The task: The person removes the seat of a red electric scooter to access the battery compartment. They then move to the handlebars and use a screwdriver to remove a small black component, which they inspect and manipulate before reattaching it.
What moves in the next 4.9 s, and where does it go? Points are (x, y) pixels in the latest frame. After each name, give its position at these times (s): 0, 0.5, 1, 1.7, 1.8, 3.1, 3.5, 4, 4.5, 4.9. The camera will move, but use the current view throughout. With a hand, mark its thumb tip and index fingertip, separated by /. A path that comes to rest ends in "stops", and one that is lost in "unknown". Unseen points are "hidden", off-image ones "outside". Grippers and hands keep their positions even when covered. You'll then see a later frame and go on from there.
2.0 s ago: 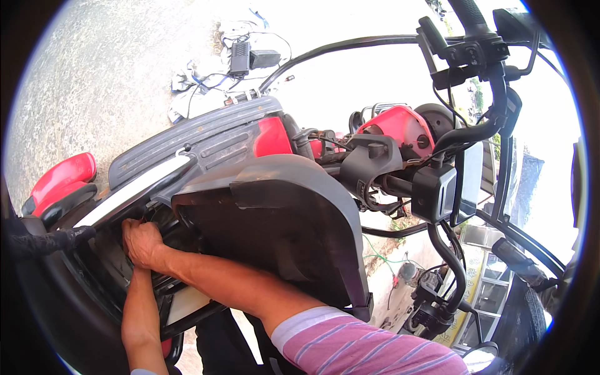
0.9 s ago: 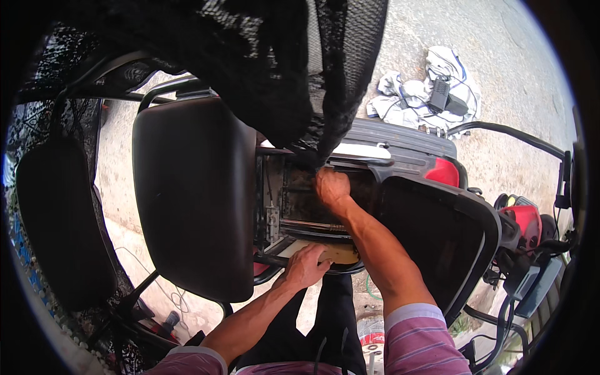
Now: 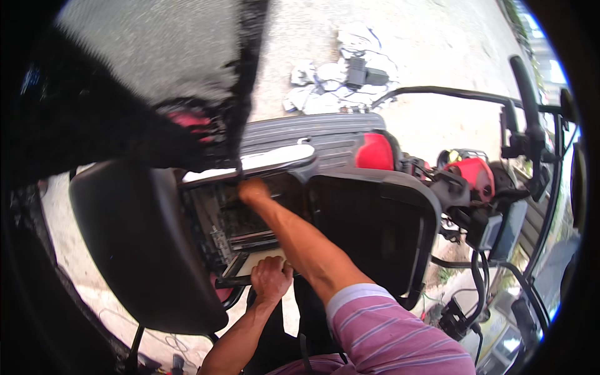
left hand: (287, 263)/(280, 263) (284, 262)/(279, 264) (287, 263)/(283, 263) (288, 261)/(284, 263) (288, 261)/(284, 264) (285, 262)/(279, 261) (288, 266)/(279, 266) (246, 199)/(237, 188) (267, 205)/(251, 199) (259, 214)/(252, 205)
right hand: (241, 188)/(246, 189) (239, 189)/(242, 190) (249, 192)/(252, 193) (246, 196)/(249, 191) (242, 195)/(246, 192) (236, 200)/(239, 193) (238, 186)/(249, 190) (246, 195)/(258, 188) (247, 191)/(254, 194) (233, 203)/(241, 187)

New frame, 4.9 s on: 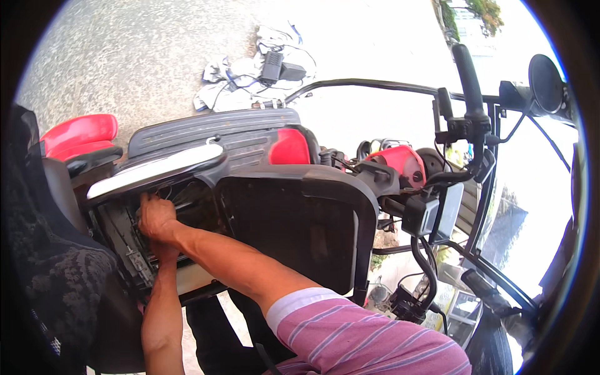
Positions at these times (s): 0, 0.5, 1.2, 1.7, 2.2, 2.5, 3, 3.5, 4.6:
green-handled screwdriver: hidden hidden hidden hidden hidden hidden hidden (169, 238) (343, 236)
left hand: (173, 226)/(164, 217) (170, 225)/(163, 219) (157, 213)/(151, 207) (159, 215)/(151, 209) (161, 219)/(152, 212) (163, 219)/(153, 211) (190, 258)/(178, 248) (192, 278)/(184, 281) (186, 270)/(175, 274)
right hand: (143, 217)/(150, 198) (148, 195)/(146, 203) (144, 218)/(151, 205) (147, 223)/(153, 204) (143, 212)/(150, 203) (143, 207)/(149, 203) (140, 216)/(147, 213) (177, 255)/(182, 242) (343, 226)/(347, 214)

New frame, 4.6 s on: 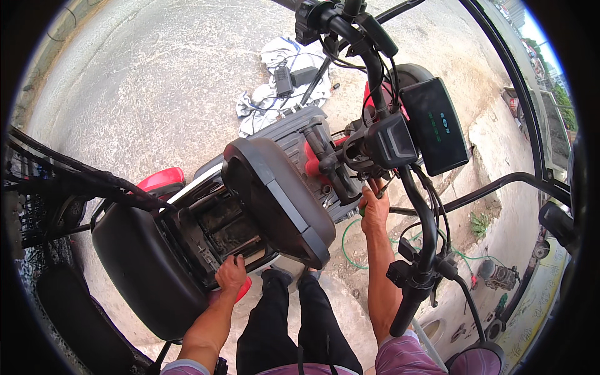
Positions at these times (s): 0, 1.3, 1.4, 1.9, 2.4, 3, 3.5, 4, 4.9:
green-handled screwdriver: (370, 200) (379, 231) (381, 230) (387, 229) (391, 213) (387, 220) (389, 216) (388, 215) (364, 243)
small black ignition switch with key: (374, 185) (373, 196) (374, 195) (377, 200) (376, 201) (373, 200) (374, 200) (374, 198) hidden
left hand: (240, 257)/(235, 262) (257, 260)/(255, 261) (297, 273)/(293, 273) (374, 186)/(379, 188) (375, 184)/(373, 185) (373, 183)/(373, 184) (373, 184)/(373, 185) (372, 181)/(372, 183) (360, 236)/(347, 226)
right hand: (364, 188)/(370, 176) (375, 214)/(373, 208) (376, 213)/(374, 209) (378, 213)/(379, 213) (374, 211)/(377, 210) (380, 209)/(376, 212) (373, 211)/(375, 211) (377, 207)/(376, 207) (358, 242)/(355, 236)

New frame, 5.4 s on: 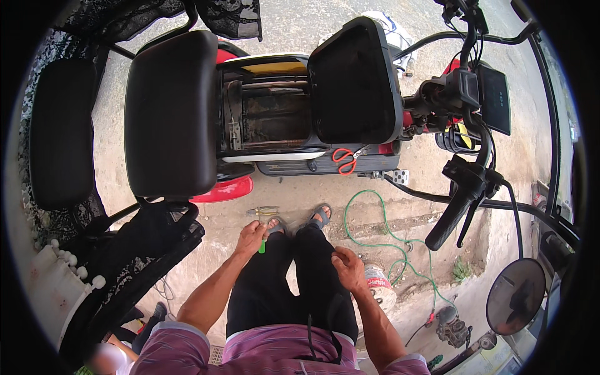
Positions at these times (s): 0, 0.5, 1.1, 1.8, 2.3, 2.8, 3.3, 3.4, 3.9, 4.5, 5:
green-handled screwdriver: (261, 239) (232, 263) hidden hidden (287, 205) stops
left hand: (264, 226)/(265, 232) (235, 266)/(234, 271) (285, 248)/(285, 249) (284, 203)/(281, 202) (325, 187)/(323, 184) (430, 135)/(428, 129) (441, 111)/(441, 104) (443, 112)/(441, 104) (444, 115)/(443, 112) (442, 109)/(440, 107) (447, 110)/(443, 110)
right hand: (335, 258)/(338, 248) (391, 256)/(390, 249) (458, 187)/(457, 185) (441, 188)/(448, 190) (441, 193)/(447, 190) (439, 192)/(445, 189) (436, 193)/(444, 189) (436, 193)/(445, 189) (457, 123)/(455, 118) (444, 110)/(439, 109) (447, 114)/(450, 110)

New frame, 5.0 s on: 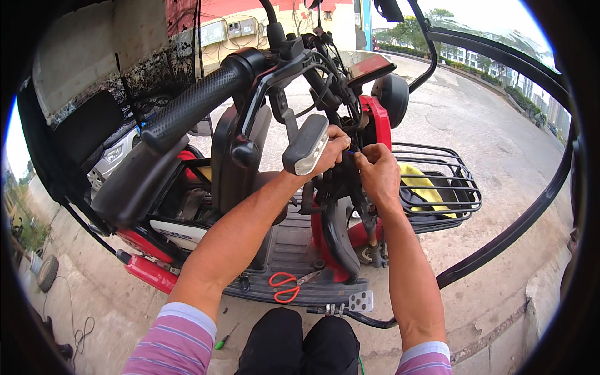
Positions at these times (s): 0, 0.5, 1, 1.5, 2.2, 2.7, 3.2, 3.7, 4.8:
small black ignition switch with key: (352, 154) (351, 154) (351, 154) (354, 157) hidden hidden hidden (335, 183) (344, 209)
left hand: (345, 140)/(345, 147) (351, 141)/(349, 149) (355, 143)/(352, 148) (355, 146)/(352, 151) (298, 171)/(303, 171) (265, 144)/(258, 139) (266, 165)/(265, 159) (333, 193)/(325, 182) (349, 208)/(346, 217)
right hand: (358, 152)/(364, 149) (351, 152)/(348, 163) (352, 151)/(347, 151) (356, 153)/(352, 153) (368, 148)/(362, 148) (362, 140)/(363, 145) (361, 158)/(365, 173) (370, 182)/(372, 189) (347, 229)/(349, 239)

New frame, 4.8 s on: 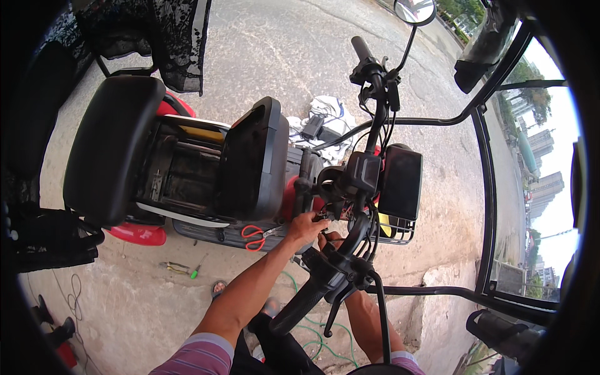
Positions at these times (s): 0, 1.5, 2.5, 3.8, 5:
small black ignition switch with key: (322, 217) (312, 227) (317, 205) (321, 186) hidden
left hand: (326, 223)/(320, 222) (309, 228)/(302, 224) (319, 212)/(309, 205) (321, 194)/(329, 180) (316, 190)/(318, 177)
right hand: (321, 242)/(321, 246) (322, 242)/(323, 251) (340, 231)/(340, 233) (357, 206)/(360, 198) (351, 194)/(348, 194)

